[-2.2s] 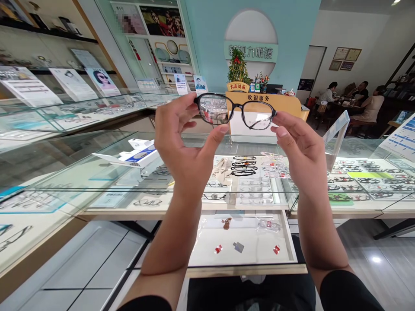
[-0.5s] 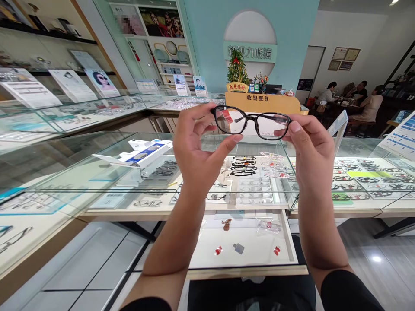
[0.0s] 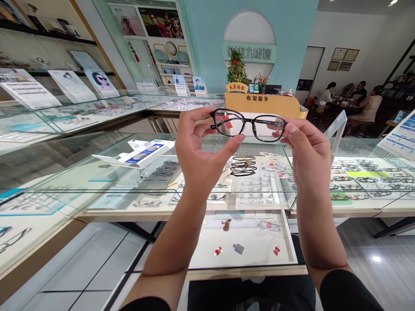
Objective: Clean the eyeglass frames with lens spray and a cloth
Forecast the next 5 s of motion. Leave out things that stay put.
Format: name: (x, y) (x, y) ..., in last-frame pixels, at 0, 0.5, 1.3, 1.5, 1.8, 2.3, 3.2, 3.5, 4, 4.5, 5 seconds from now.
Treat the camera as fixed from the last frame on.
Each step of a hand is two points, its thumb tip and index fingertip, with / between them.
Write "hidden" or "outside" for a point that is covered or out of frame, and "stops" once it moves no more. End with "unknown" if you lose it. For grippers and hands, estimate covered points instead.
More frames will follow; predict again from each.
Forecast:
black eyeglasses with red tag: (249, 125) (242, 126) (244, 140) (240, 138) (241, 143) (242, 150) (243, 153) (243, 153) (243, 153) (243, 153) hidden
left hand: (251, 142)/(217, 114) (241, 133)/(210, 121) (245, 135)/(247, 150) (237, 144)/(239, 157) (213, 172)/(209, 176) (209, 176)/(206, 181) (208, 176)/(206, 178) (212, 173)/(209, 177) (306, 273)/(320, 270) (327, 303)/outside (273, 151)/(269, 156)
right hand: (287, 123)/(271, 121) (277, 125)/(267, 131) (241, 157)/(240, 138) (239, 150)/(240, 143) (242, 149)/(244, 145) (244, 154)/(245, 150) (265, 152)/(265, 153) (300, 166)/(300, 165) (304, 171)/(303, 170) stops

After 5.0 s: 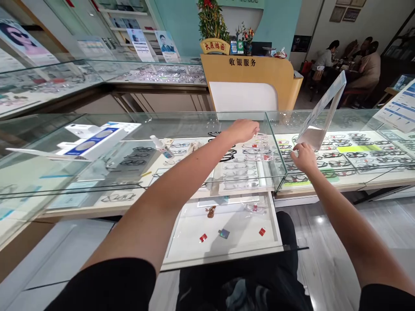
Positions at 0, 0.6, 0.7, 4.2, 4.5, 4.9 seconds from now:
left hand: (257, 130)/(253, 136) (253, 138)/(253, 137) (253, 137)/(252, 136) unknown

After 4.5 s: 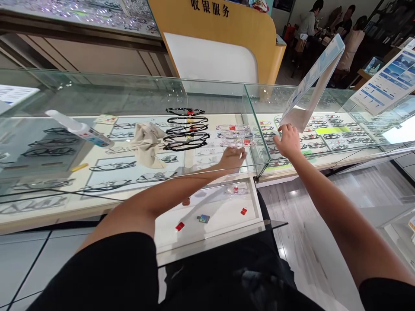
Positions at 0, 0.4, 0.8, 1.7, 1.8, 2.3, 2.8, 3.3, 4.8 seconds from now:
clear eyeglasses with red tag: (233, 130) (233, 130) (235, 132) (258, 142) (263, 182) (232, 157) (233, 150) (235, 148) hidden
left hand: (249, 155)/(246, 161) (257, 189)/(242, 194) (237, 136)/(232, 134) (256, 145)/(252, 147) (262, 180)/(258, 181) (234, 162)/(233, 163) (237, 153)/(236, 155) (239, 155)/(237, 153) (246, 154)/(237, 155)

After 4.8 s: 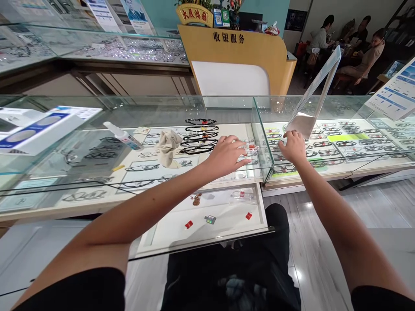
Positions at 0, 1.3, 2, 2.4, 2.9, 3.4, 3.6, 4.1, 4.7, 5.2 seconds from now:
black eyeglasses: (196, 150) (196, 150) (196, 150) (200, 148) (203, 146) (204, 152) (219, 199) (217, 173) (220, 168) (219, 173)
black eyeglasses: (199, 143) (199, 143) (199, 143) (202, 142) (206, 140) (206, 146) (223, 193) (219, 168) (221, 163) (221, 163)
clear pinkish eyeglasses: (244, 149) (244, 173) (245, 172) stops
left hand: (250, 158)/(242, 159) (250, 184)/(246, 181) (253, 185)/(249, 180) (221, 163)/(218, 168) (206, 148)/(202, 147) (209, 151)/(202, 154) (219, 188)/(215, 187) (219, 172)/(217, 174) (221, 169)/(219, 168) (221, 173)/(219, 172)

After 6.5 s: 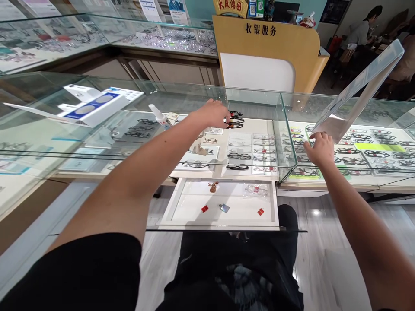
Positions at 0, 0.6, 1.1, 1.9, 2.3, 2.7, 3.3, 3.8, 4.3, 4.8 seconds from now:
black eyeglasses with yellow tag: (230, 125) (231, 126) (251, 206) (241, 157) (239, 148) stops
black eyeglasses: (232, 120) (232, 121) (254, 197) (241, 152) (239, 144) stops
left hand: (226, 125)/(226, 124) (230, 127)/(227, 125) (246, 201)/(248, 204) unknown

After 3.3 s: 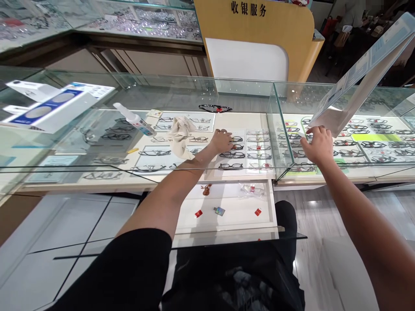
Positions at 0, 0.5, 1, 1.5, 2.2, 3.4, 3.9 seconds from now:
black eyeglasses with red tag: (215, 108) (215, 108) (219, 109) (219, 107) (248, 188) (234, 134) (234, 131)

